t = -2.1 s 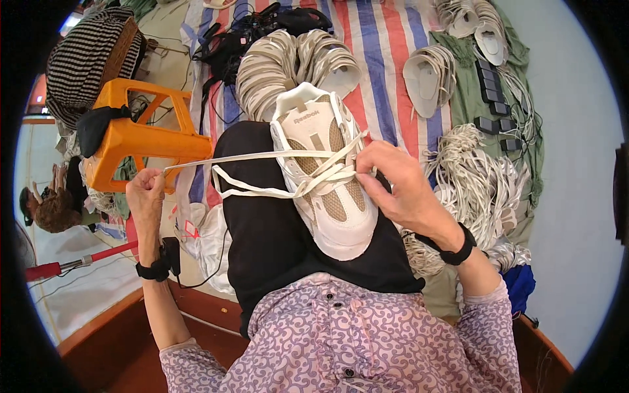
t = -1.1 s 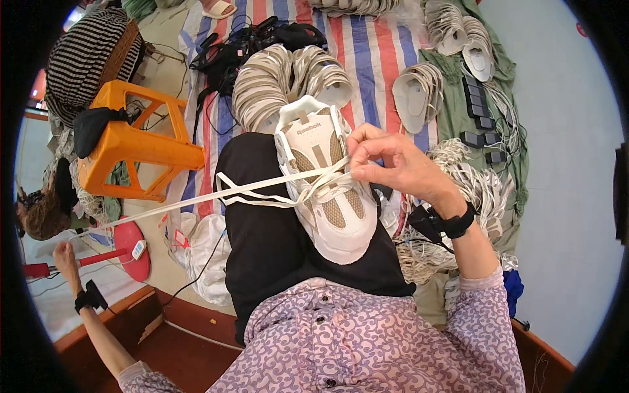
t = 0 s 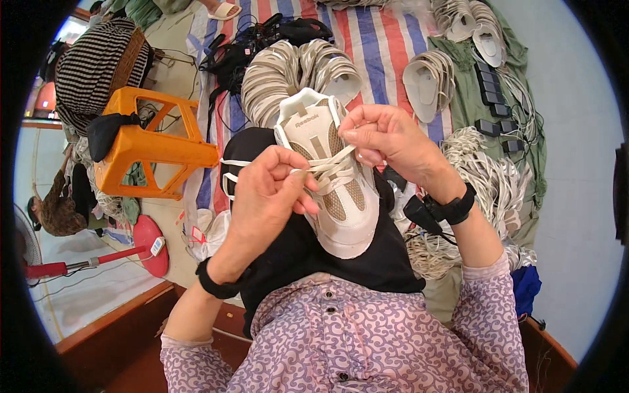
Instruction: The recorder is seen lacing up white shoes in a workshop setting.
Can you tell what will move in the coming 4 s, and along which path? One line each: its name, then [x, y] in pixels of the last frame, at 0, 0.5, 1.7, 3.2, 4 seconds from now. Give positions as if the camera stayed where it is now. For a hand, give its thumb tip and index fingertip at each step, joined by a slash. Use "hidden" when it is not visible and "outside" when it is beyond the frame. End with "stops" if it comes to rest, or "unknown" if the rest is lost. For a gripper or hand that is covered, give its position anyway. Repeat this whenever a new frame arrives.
left hand: [301, 172]/[302, 168] [297, 200]/[294, 199] [312, 180]/[314, 165] [296, 181]/[289, 183] [253, 194]/[256, 213]
right hand: [347, 134]/[343, 135] [521, 58]/[528, 67] [343, 147]/[344, 149] [318, 123]/[312, 124] [366, 133]/[362, 136]

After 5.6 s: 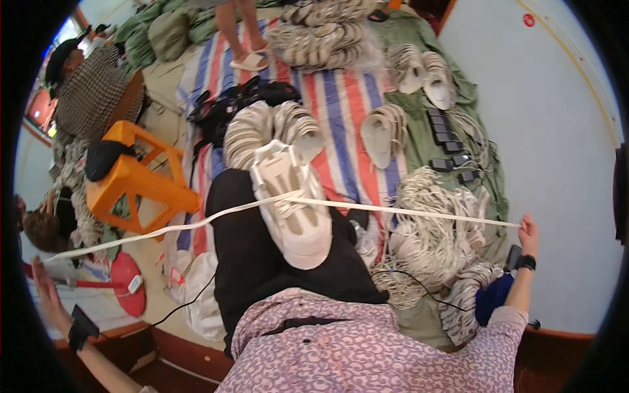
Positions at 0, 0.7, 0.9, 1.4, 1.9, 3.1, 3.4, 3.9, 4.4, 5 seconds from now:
white and beige sneaker upper: [292, 204] [281, 199] [278, 198] [291, 204] [292, 201] [291, 202] [290, 200] [290, 205] [287, 201] [295, 208]
white shoelace: [290, 201] [277, 198] [275, 197] [290, 204] [292, 203] [294, 203] [294, 201] [290, 205] [281, 206] [293, 210]
right hand: [523, 223]/[525, 214] [377, 217]/[374, 218] [357, 223]/[357, 224] [333, 192]/[330, 189] [331, 185]/[326, 182] [319, 181]/[313, 179] [308, 179]/[303, 177] [305, 186]/[304, 182] [283, 183]/[285, 186] [314, 161]/[316, 166]

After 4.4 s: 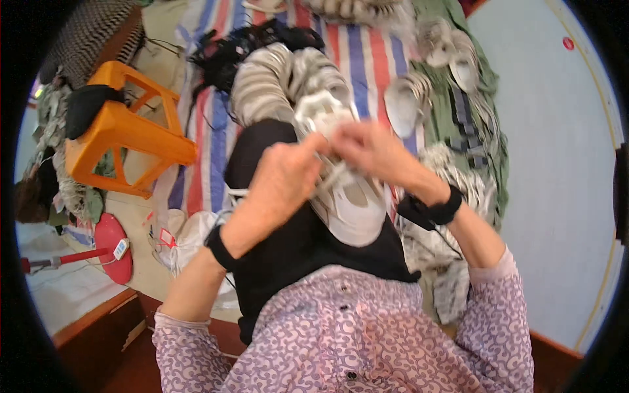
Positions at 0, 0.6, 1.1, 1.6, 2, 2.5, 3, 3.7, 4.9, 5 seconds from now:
white and beige sneaker upper: [341, 169] [350, 179] [344, 169] [349, 173] [346, 171] [347, 169] [352, 169] [352, 170] [356, 168] [358, 168]
white shoelace: [332, 175] [347, 181] [338, 161] [344, 167] [340, 165] [336, 170] [334, 170] [355, 164] [356, 160] [358, 160]
left hand: [316, 164]/[322, 152] [352, 129]/[352, 122] [312, 109]/[319, 108] [143, 118]/[154, 112] [146, 134]/[156, 128] [60, 199]/[62, 190] [37, 221]/[39, 212] [342, 180]/[339, 167] [334, 148]/[337, 140] [337, 146]/[337, 137]
right hand: [339, 147]/[338, 150] [383, 129]/[383, 135] [431, 100]/[429, 106] [370, 175]/[372, 165] [369, 170]/[369, 164] [374, 153]/[370, 152] [376, 146]/[366, 139] [368, 147]/[371, 148] [374, 151]/[370, 141] [374, 149]/[374, 142]

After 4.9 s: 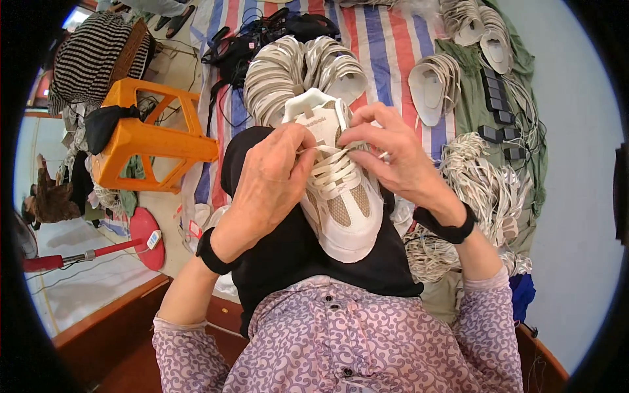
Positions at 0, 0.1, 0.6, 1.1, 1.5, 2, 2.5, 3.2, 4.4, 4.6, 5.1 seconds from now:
white and beige sneaker upper: [333, 176] [334, 176] [332, 178] [332, 176] [332, 175] [330, 185] [331, 194] [331, 178] stops
white shoelace: [333, 166] [334, 166] [333, 171] [330, 166] [330, 165] [329, 174] [331, 185] [329, 169] [317, 179] stops
left hand: [308, 155]/[307, 148] [308, 154]/[304, 146] [293, 169]/[295, 158] [243, 181]/[247, 169] [131, 216]/[138, 212] [68, 255]/[67, 237] [57, 268]/[43, 236] [261, 185]/[275, 183] [287, 164]/[289, 171] [289, 171]/[289, 178] [290, 173]/[289, 180]
right hand: [358, 153]/[351, 142] [356, 152]/[355, 144] [374, 160]/[373, 157] [386, 137]/[387, 140] [431, 116]/[424, 115] [534, 132]/[531, 123] [512, 142]/[509, 140] [361, 144]/[354, 140] [318, 159]/[311, 151] [319, 163]/[310, 151] [320, 166]/[315, 159]

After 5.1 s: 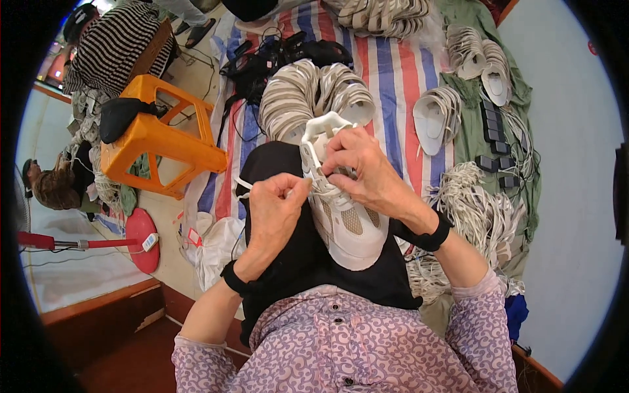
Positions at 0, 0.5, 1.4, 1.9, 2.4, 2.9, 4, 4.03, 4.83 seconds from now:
white shoelace: [331, 192] [335, 185] [349, 180] [350, 177] [355, 179] [329, 176] [341, 179] stops
left hand: [308, 182]/[305, 190] [307, 181]/[302, 188] [335, 158]/[334, 156] [341, 154]/[345, 148] [342, 159]/[339, 159] [210, 151]/[209, 150] [139, 182]/[138, 180] [130, 187]/[129, 186] [300, 194]/[303, 189]
right hand: [336, 178]/[332, 171] [332, 175]/[331, 169] [371, 163]/[372, 158] [369, 161]/[372, 162] [380, 165]/[385, 163] [356, 191]/[357, 177] [370, 164]/[367, 162] [373, 163]/[368, 162] [369, 157]/[365, 153]

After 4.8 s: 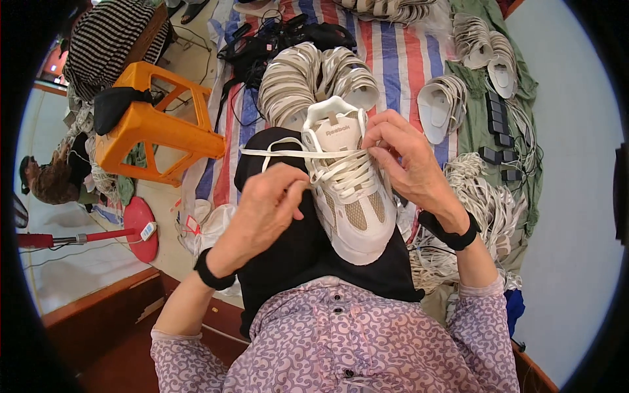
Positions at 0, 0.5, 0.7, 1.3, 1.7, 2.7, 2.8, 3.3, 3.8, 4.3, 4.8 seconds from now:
white shoelace: [342, 170] [344, 168] [343, 168] [348, 168] [352, 167] [347, 171] [346, 168] [348, 176] [348, 172] [347, 170] [329, 177]
left hand: [302, 187]/[305, 182] [298, 181]/[300, 186] [302, 180]/[304, 179] [319, 157]/[324, 143] [324, 147]/[325, 138] [351, 130]/[353, 135] [297, 81]/[316, 81] [65, 157]/[69, 141] [83, 220]/[83, 210] [91, 231]/[91, 222] [116, 206]/[118, 196]
right hand: [376, 149]/[372, 145] [377, 131]/[371, 129] [420, 96]/[414, 93] [501, 74]/[496, 66] [376, 150]/[362, 129] [544, 155]/[541, 146] [546, 160]/[543, 152] [453, 131]/[451, 129] [367, 149]/[368, 146] [364, 153]/[355, 143] [346, 170]/[336, 161]

